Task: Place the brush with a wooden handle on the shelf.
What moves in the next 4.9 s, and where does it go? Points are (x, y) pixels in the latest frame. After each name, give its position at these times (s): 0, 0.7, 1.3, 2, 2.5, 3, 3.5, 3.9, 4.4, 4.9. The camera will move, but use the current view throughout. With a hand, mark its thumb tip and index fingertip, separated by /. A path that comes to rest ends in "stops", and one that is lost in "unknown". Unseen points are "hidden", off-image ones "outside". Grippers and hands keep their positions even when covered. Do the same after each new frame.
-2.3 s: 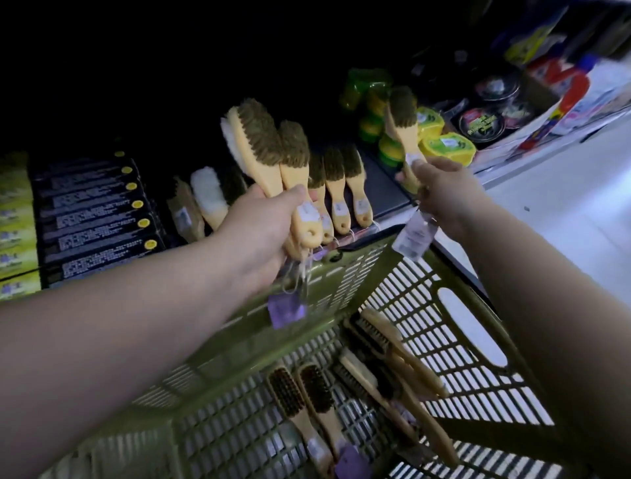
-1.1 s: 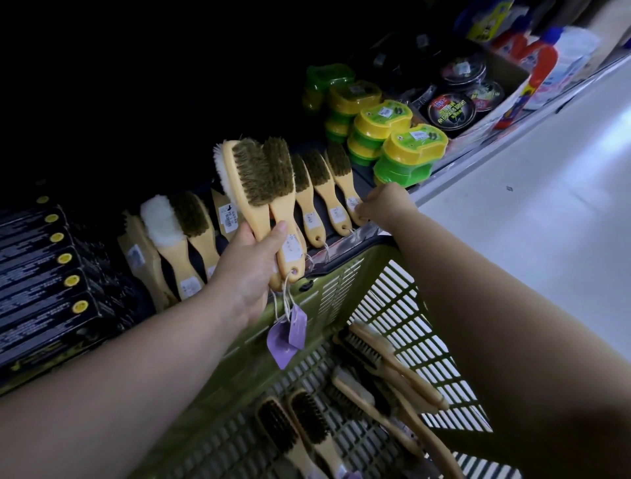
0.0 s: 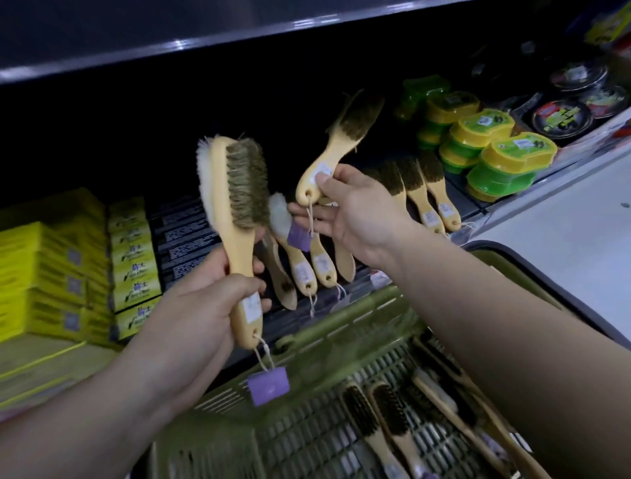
double-sided wooden brush: (337, 146) (262, 243) (261, 247) (259, 251) stops
double-sided wooden brush: (238, 232) (214, 240) (245, 219) (298, 219) (284, 270) (259, 255) (349, 167) (284, 236) (276, 238) (285, 257)
left hand: (254, 281)/(266, 233) (241, 269)/(242, 233) (277, 254)/(278, 225) (286, 348)/(275, 301) (259, 376)/(267, 345) (279, 388)/(278, 378) (286, 358)/(297, 330) (290, 350)/(298, 342) (290, 337)/(294, 326) (323, 353)/(336, 342)
right hand: (315, 174)/(306, 174) (270, 279)/(277, 265) (267, 295)/(256, 283) (285, 278)/(275, 270) (261, 350)/(261, 329) (257, 314)/(246, 306) (330, 197)/(327, 199) (300, 280)/(301, 273) (290, 273)/(304, 262) (350, 321)/(342, 321)

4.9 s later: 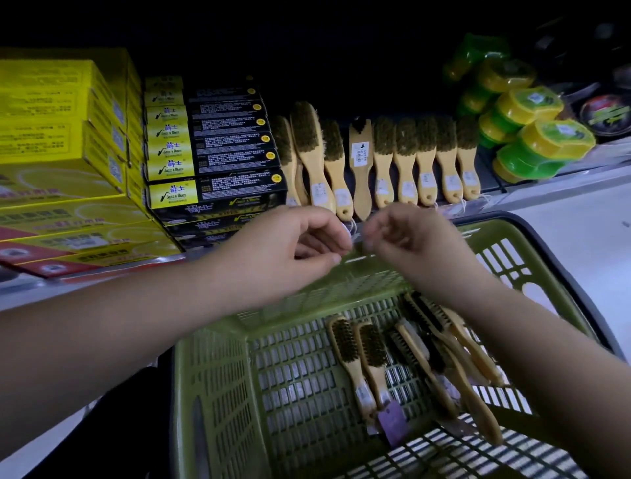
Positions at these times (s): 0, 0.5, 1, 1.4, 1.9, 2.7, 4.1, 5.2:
wooden brush with dark bristles: (353, 369) (365, 387) (343, 343) (342, 341) (359, 335) (306, 191) (298, 156) (409, 91)
wooden brush with dark bristles: (376, 368) (377, 361) (378, 357) (379, 354) (427, 365) (421, 116) (339, 158) (337, 160)
left hand: (340, 262)/(356, 252) (345, 358)/(355, 348) (343, 383)/(356, 375) (341, 347)/(356, 363) (356, 319)/(370, 358) (302, 188)/(328, 209) (293, 177)/(319, 170) (355, 200)/(357, 179)
right hand: (366, 245)/(359, 241) (339, 345)/(341, 301) (343, 349)/(339, 338) (386, 356)/(389, 336) (389, 362)/(393, 370) (397, 127)/(391, 114) (338, 172)/(344, 161) (393, 130)/(392, 132)

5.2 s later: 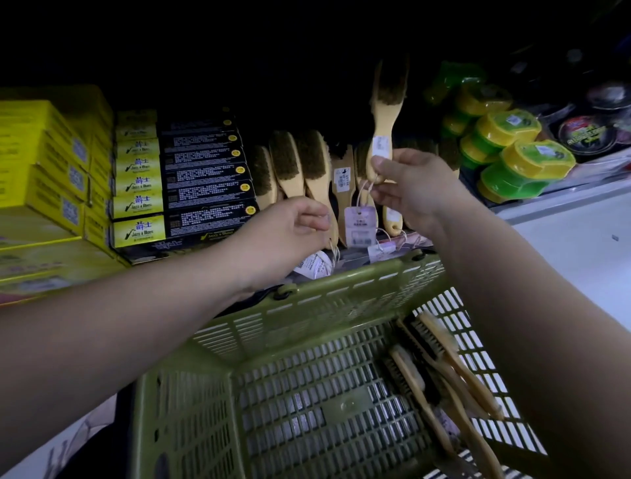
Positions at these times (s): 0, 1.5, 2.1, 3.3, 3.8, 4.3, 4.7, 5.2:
wooden brush with dark bristles: (385, 120) (342, 180) stops
double-sided wooden brush: (419, 397) (419, 397) (399, 407) (349, 377) (371, 369) (345, 374) (339, 378) (349, 402)
wooden brush with dark bristles: (463, 423) (463, 423) (463, 423) (394, 441) (376, 401) (365, 406) (360, 407) (379, 424)
wooden brush with white bristles: (458, 363) (458, 363) (458, 363) (458, 363) (458, 363) (441, 379) (419, 376) (422, 401)
left hand: (334, 232)/(336, 209) (368, 344)/(387, 343) (352, 391)/(361, 384) (342, 392)/(362, 381) (358, 364)/(367, 399) (358, 403)/(348, 398) (356, 415)/(347, 411) (387, 432)/(377, 419)
right hand: (372, 159)/(371, 160) (429, 324)/(421, 323) (383, 378)/(390, 360) (428, 439)/(402, 398) (407, 391)/(391, 338) (428, 372)/(445, 347) (410, 365)/(400, 356) (409, 373)/(380, 388)

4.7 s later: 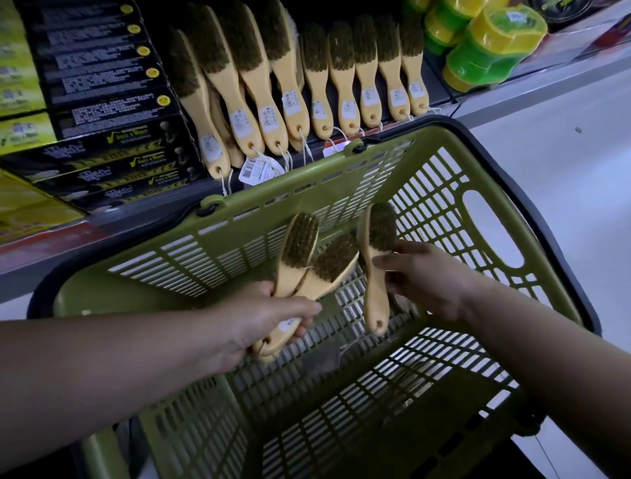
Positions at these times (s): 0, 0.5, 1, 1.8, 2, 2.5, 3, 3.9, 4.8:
double-sided wooden brush: (291, 274) (293, 284) (287, 290) (263, 178) (182, 113) (143, 32) (207, 34) outside (282, 12)
wooden brush with dark bristles: (309, 292) (319, 296) (311, 302) (312, 169) (209, 44) hidden outside outside (313, 11)
wooden brush with white bristles: (377, 267) (372, 283) (348, 293) (380, 138) (284, 14) hidden outside (378, 3) (348, 34)
flat wooden brush with black bristles: hidden hidden hidden (443, 204) (409, 101) (318, 63) (326, 18) stops
left hand: (319, 311)/(312, 309) (342, 314)/(338, 310) (333, 341)/(323, 312) (338, 249)/(335, 208) (286, 185)/(274, 139) (269, 127)/(253, 78) (305, 111)/(284, 79) (304, 20)/(299, 19) (318, 52)/(311, 51)
right hand: (371, 262)/(362, 256) (365, 264)/(338, 282) (365, 310)/(357, 306) (443, 215)/(412, 217) (403, 137)/(375, 137) (320, 90)/(324, 82) (301, 53)/(293, 97) (375, 76)/(370, 88) (345, 111)/(358, 118)

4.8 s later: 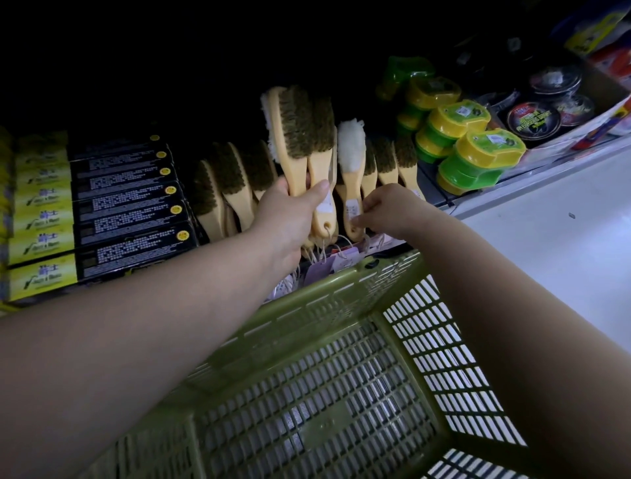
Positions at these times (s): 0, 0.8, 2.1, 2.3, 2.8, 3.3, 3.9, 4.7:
double-sided wooden brush: (294, 163) (316, 169) (351, 170) (344, 162) (424, 145) (414, 147) (399, 167) (395, 162)
wooden brush with dark bristles: (321, 168) (344, 169) (373, 173) (371, 159) stops
wooden brush with white bristles: (352, 180) (375, 159) (375, 159) (375, 159) (375, 159) (375, 159) (375, 159) (362, 166)
left hand: (325, 179)/(318, 176) (348, 188)/(343, 184) (350, 189)/(360, 188) (347, 163)/(371, 173) (362, 212)/(363, 197) (363, 221)/(363, 203) (361, 219)/(365, 202) (359, 219)/(365, 198)
right hand: (350, 220)/(362, 226) (343, 182)/(333, 196) (376, 183)/(384, 178) (360, 174)/(355, 190) (412, 172)/(407, 174) (405, 176)/(411, 172) (401, 187)/(407, 197) (358, 180)/(371, 199)

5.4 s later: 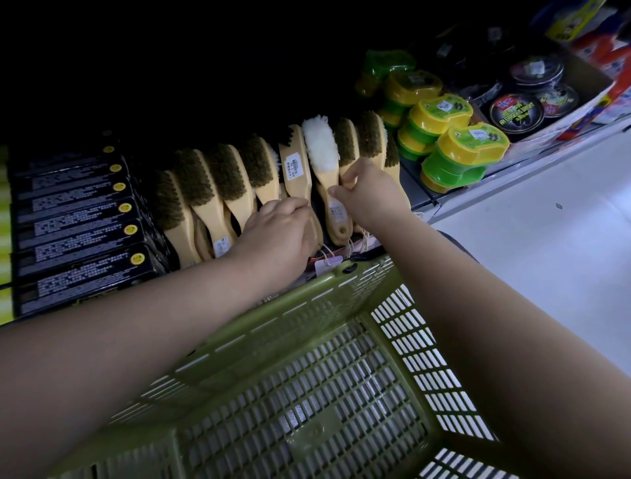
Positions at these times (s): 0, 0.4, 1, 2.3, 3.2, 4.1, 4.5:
flat wooden brush with black bristles: (298, 178) (297, 178) (294, 183) (287, 186) stops
left hand: (303, 228)/(310, 201) (299, 231)/(309, 207) (284, 257)/(284, 229) outside/(25, 228) (13, 304)/(37, 214) unknown
right hand: (332, 183)/(344, 179) (303, 195)/(312, 213) (288, 202)/(302, 207) (92, 289)/(127, 227) (91, 218)/(139, 150) outside/(22, 210) outside

